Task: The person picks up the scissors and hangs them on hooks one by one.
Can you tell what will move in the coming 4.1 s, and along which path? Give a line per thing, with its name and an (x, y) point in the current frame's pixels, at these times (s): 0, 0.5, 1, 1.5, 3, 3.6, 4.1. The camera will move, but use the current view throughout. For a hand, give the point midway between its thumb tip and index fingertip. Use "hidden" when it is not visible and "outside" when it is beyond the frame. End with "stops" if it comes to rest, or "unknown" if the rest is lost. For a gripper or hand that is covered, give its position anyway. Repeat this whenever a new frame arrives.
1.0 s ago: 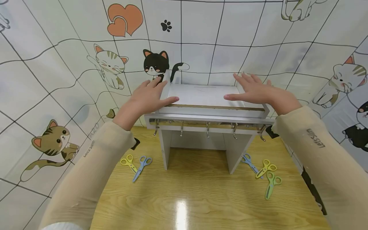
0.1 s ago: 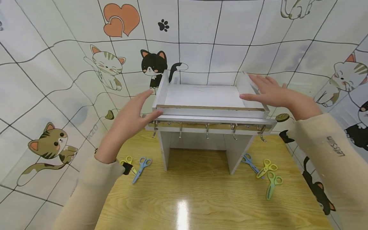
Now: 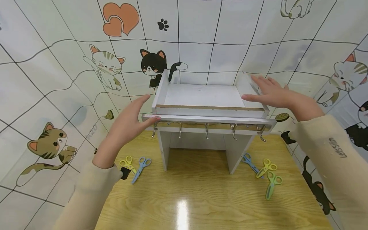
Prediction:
left hand: (157, 106) (152, 124) (157, 140) (161, 141) stops
right hand: (250, 84) (257, 88) (267, 89) (279, 99) (276, 169) (273, 192) (272, 195)

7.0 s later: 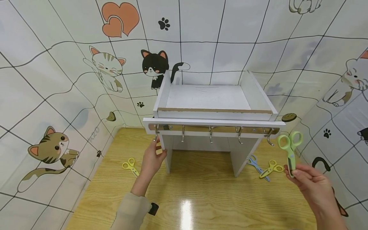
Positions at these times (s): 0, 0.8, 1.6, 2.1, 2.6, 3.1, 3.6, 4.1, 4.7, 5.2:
green scissors: (290, 151) (280, 155) (266, 156) (261, 149) stops
yellow scissors: (271, 169) (271, 169) (271, 169) (271, 169) (271, 169) (271, 169) (271, 169) (269, 167) (272, 163) (289, 145)
right hand: (295, 168) (287, 170) (278, 174) (274, 174) (275, 176) (272, 176) (269, 177) (271, 180) (280, 174) (292, 159)

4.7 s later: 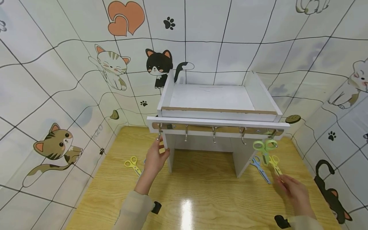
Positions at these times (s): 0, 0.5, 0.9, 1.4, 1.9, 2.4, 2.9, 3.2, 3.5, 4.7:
yellow scissors: (275, 165) (293, 146) (303, 138) (278, 150) (250, 155) (244, 155) (241, 151) (237, 149) stops
right hand: (283, 175) (295, 161) (302, 156) (285, 164) (265, 167) (259, 167) (257, 168) (258, 169) (263, 171) (271, 179)

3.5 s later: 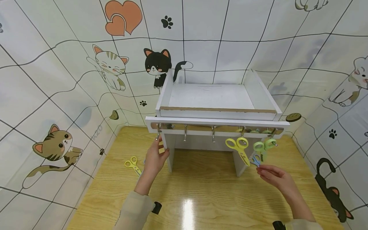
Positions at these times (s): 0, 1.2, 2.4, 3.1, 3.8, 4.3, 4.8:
blue scissors: (257, 163) (259, 166) (278, 153) (306, 120) (262, 124) (233, 139) (218, 151)
right hand: (263, 170) (272, 178) (289, 164) (313, 141) (279, 145) (252, 156) (240, 163)

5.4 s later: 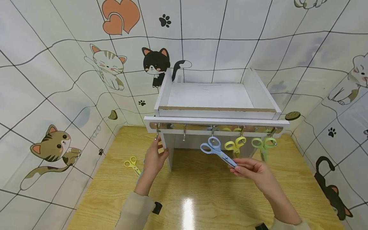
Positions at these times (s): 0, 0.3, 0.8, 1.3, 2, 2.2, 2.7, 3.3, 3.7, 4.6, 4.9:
blue scissors: (219, 151) (208, 147) stops
blue scissors: hidden hidden hidden hidden (145, 169) (145, 169) (145, 167) (149, 166) (144, 152) (156, 144) (167, 147)
left hand: (167, 143) (168, 143) (168, 142) (164, 149) (142, 167) (140, 169) (142, 176) (146, 175) (144, 163) (154, 156) (164, 159)
right hand: (237, 165) (237, 168) (249, 167) (247, 157) (248, 161) stops

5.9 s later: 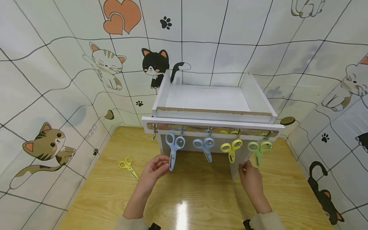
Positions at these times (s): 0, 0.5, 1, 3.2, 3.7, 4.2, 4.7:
yellow scissors: (129, 167) (129, 167) (129, 167) (135, 167) (136, 146) (143, 149) (146, 150)
left hand: (172, 163) (166, 163) (150, 163) (137, 174) (144, 153) (149, 157) (154, 159)

